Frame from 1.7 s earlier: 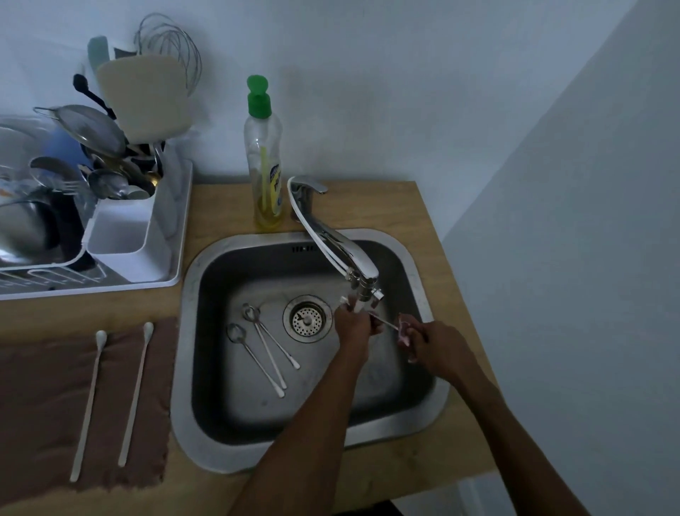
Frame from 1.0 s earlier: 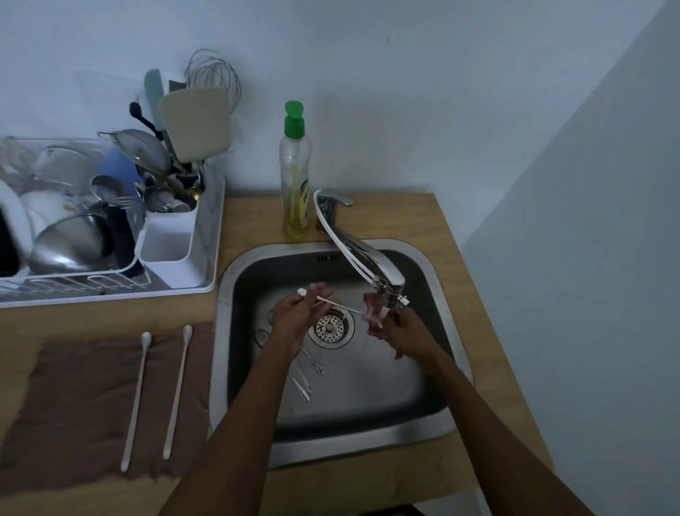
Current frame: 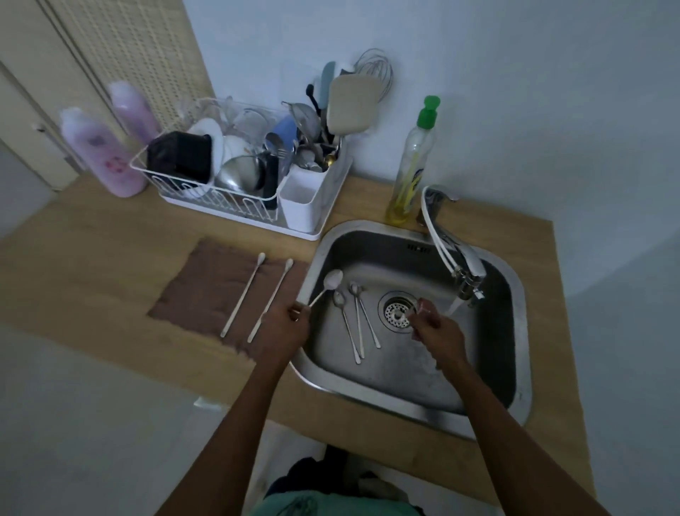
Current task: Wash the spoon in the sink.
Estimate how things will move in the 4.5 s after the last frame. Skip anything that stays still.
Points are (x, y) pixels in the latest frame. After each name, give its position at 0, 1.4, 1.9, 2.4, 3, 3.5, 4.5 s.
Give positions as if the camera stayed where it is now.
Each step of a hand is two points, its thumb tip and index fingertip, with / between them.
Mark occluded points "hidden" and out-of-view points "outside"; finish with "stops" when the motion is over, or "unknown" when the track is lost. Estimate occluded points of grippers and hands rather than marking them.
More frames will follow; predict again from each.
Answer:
reddish-brown scouring cloth: (425, 312) (429, 336) (427, 324) (426, 312) (429, 314) (430, 312) (437, 311)
long-handled steel spoon: (313, 301) (256, 297) stops
slim steel spoon with small bowl: (359, 322) (359, 322) (360, 320) (413, 314) stops
left hand: (310, 306)/(309, 316) (363, 312)/(353, 316) (359, 314)/(355, 312) (407, 329)/(404, 332) (405, 326)/(401, 348) (404, 325)/(399, 347) (403, 319)/(397, 343)
right hand: (410, 311)/(413, 324) (449, 326)/(438, 321) (442, 320)/(435, 313) (444, 316)/(433, 304) (439, 298)/(420, 304) (434, 303)/(420, 304) (431, 305)/(429, 302)

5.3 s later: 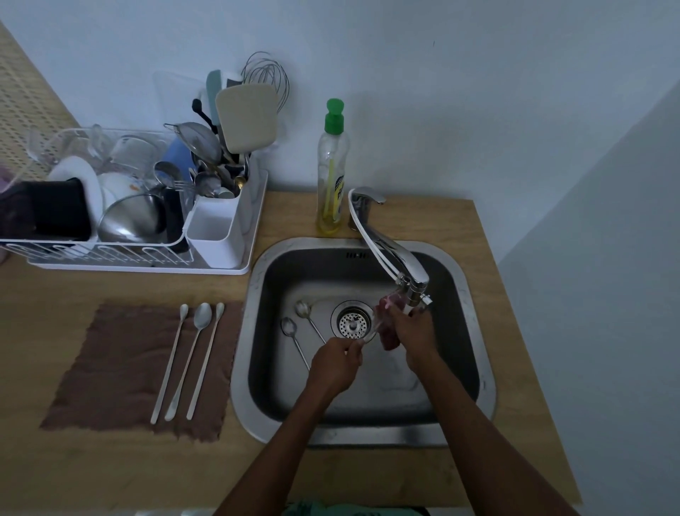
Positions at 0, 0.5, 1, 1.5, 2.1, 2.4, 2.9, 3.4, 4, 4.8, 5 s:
reddish-brown scouring cloth: (389, 321) (385, 308) (388, 313) (391, 321) (390, 327) (397, 332) (398, 330) (396, 329) (402, 322) (399, 318) (393, 315)
slim steel spoon with small bowl: (371, 334) (358, 329) (363, 331) (370, 332) (376, 341) (386, 346) (393, 346) (394, 356) (419, 355) (364, 297) (364, 298)
left hand: (361, 335)/(360, 364) (348, 329)/(334, 352) (351, 328)/(338, 352) (359, 332)/(353, 360) (369, 343)/(370, 372) (379, 349)/(384, 378) (385, 354)/(394, 382) (395, 399)/(404, 400) (384, 299)/(387, 304) (328, 275)/(329, 275) (339, 280)/(341, 284)
right hand: (386, 305)/(390, 305) (381, 320)/(384, 316) (385, 322)/(387, 317) (391, 310)/(385, 312) (394, 307)/(386, 312) (394, 322)/(389, 317) (395, 319)/(389, 321) (392, 316)/(383, 321) (401, 323)/(395, 335) (398, 318)/(398, 332) (392, 316)/(388, 327)

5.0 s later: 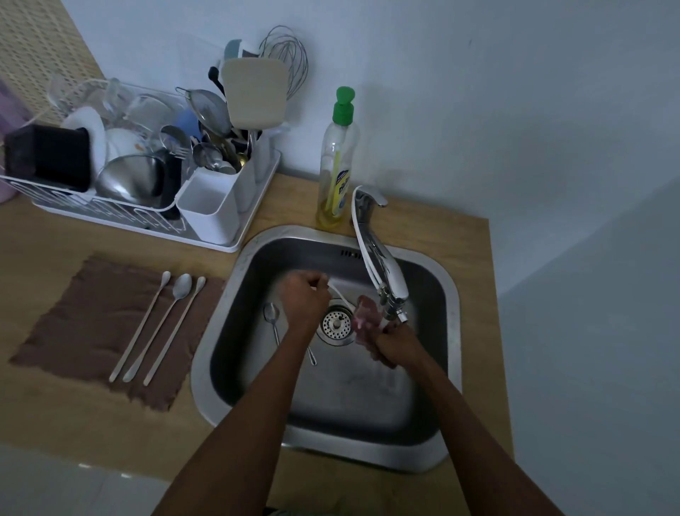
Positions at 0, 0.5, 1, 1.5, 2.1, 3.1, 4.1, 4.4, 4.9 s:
reddish-brown scouring cloth: (370, 325) (430, 358) (393, 345) (369, 321) (378, 336) (353, 356) (361, 341) (360, 344) (358, 338)
slim steel spoon with small bowl: (345, 301) (396, 337) (366, 320) (341, 303) (321, 306) (184, 339) (174, 328) stops
long-handled steel spoon: (276, 336) (276, 336) (276, 336) (276, 336) (276, 336) (276, 336) (276, 336) (206, 266) (253, 273)
left hand: (325, 277)/(327, 282) (372, 323)/(370, 315) (349, 303)/(350, 304) (337, 297)/(336, 299) (312, 297)/(311, 298) (194, 303)/(196, 299) (283, 341)/(271, 337) (284, 344)/(279, 347) (323, 328)/(323, 334)
right hand: (369, 325)/(362, 335) (429, 357)/(425, 372) (394, 341)/(385, 348) (367, 314)/(371, 335) (379, 333)/(371, 342) (346, 332)/(331, 351) (382, 333)/(374, 333) (372, 339)/(375, 330) (390, 330)/(370, 326)

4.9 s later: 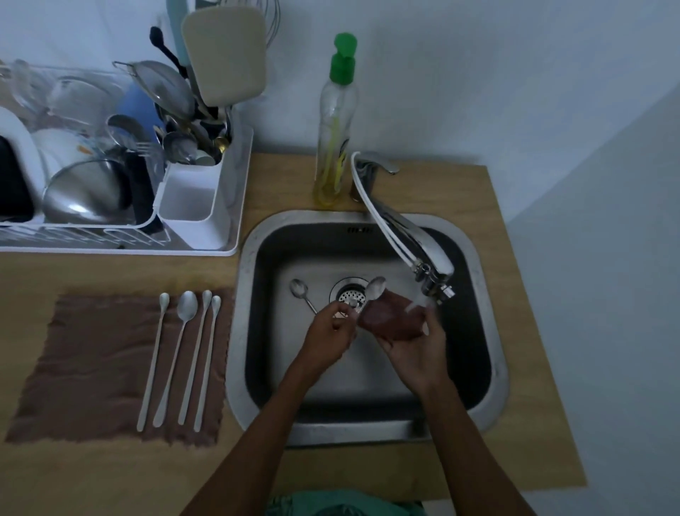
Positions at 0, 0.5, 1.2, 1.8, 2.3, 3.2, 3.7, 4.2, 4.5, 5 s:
reddish-brown scouring cloth: (390, 317) (389, 307) (401, 317) (401, 326) (413, 313) (406, 321) (411, 317) (415, 320) stops
long-handled steel spoon: (356, 309) (379, 331) (368, 312) (371, 315) (381, 309) (383, 310) (387, 317) (394, 322) stops
left hand: (354, 316)/(356, 323) (377, 332)/(375, 360) (353, 310)/(343, 328) (358, 306)/(350, 324) (367, 305)/(362, 325) (367, 304)/(360, 323) (372, 312)/(363, 333) (378, 314)/(372, 337) (377, 319)/(374, 338) (379, 320)/(379, 344)
right hand: (425, 303)/(397, 302) (392, 304)/(387, 297) (395, 308)/(387, 313) (395, 317)/(387, 317) (413, 296)/(403, 302) (416, 299)/(403, 304) (414, 308)/(400, 306) (417, 317)/(404, 311) (416, 316)/(402, 310) (415, 301)/(408, 304)

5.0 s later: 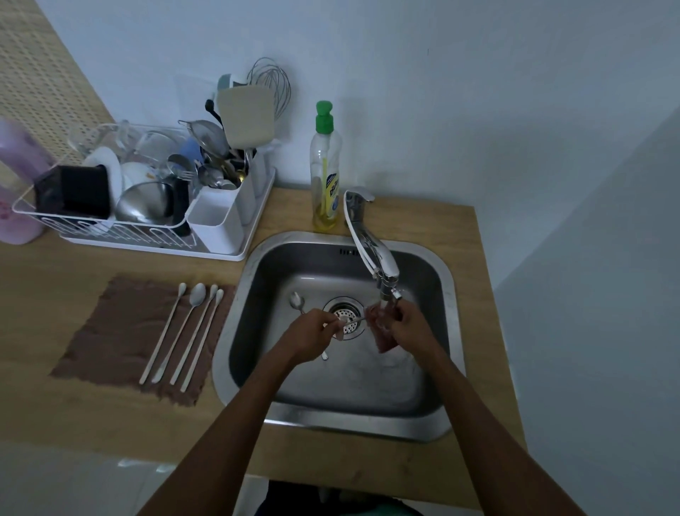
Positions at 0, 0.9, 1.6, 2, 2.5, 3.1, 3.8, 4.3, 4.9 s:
reddish-brown scouring cloth: (381, 328) (377, 326) (376, 327) (378, 326) (382, 333) (362, 338) (364, 321) (375, 329) (381, 328)
long-handled steel spoon: (355, 320) (351, 327) (352, 327) (353, 322) (351, 326) (353, 355) (357, 350) (383, 339) (352, 297)
left hand: (343, 319)/(341, 340) (339, 323)/(338, 347) (338, 322)/(337, 346) (341, 319)/(338, 343) (338, 322)/(333, 343) (347, 376)/(355, 385) (350, 369)/(352, 385) (359, 291)/(354, 312) (331, 270)/(330, 280)
right hand: (380, 310)/(373, 311) (380, 320)/(364, 318) (378, 316)/(366, 312) (382, 307)/(371, 308) (376, 312)/(370, 318) (366, 321)/(359, 322) (371, 316)/(366, 311) (370, 316)/(363, 319) (371, 316)/(366, 325)

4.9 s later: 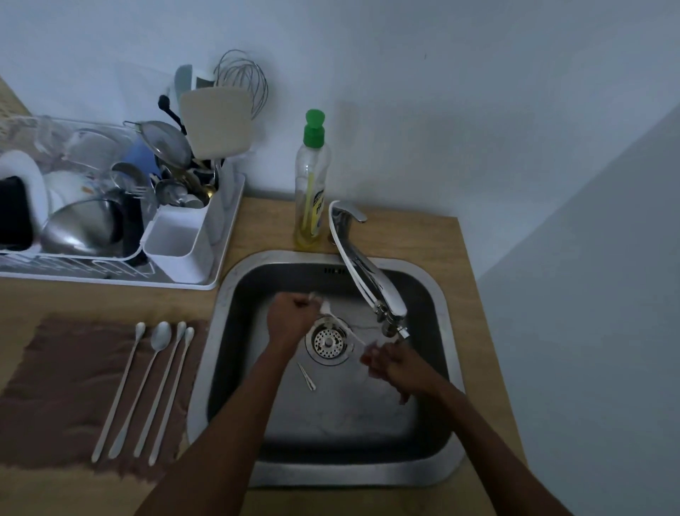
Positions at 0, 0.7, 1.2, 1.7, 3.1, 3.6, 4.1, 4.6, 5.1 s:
reddish-brown scouring cloth: (380, 362) (376, 356) (377, 342) (450, 355) (317, 392) (314, 369) (348, 359) (350, 351) (362, 357)
long-handled steel spoon: (346, 328) (336, 336) (352, 346) (417, 347) (244, 342) (184, 369) (121, 399) (92, 398) (92, 398)
long-handled steel spoon: (301, 368) (301, 368) (301, 368) (301, 368) (301, 368) (301, 368) (301, 368) (301, 368) (290, 355)
left hand: (321, 296)/(320, 308) (295, 320)/(297, 323) (317, 358)/(322, 366) (384, 347)/(384, 358) (228, 341)/(232, 337) unknown
right hand: (369, 350)/(364, 360) (370, 348)/(367, 359) (389, 341)/(382, 326) (465, 337)/(452, 333) (311, 361)/(300, 367) (313, 350)/(308, 351) (358, 350)/(367, 343) (365, 341)/(365, 327) (382, 351)/(372, 336)

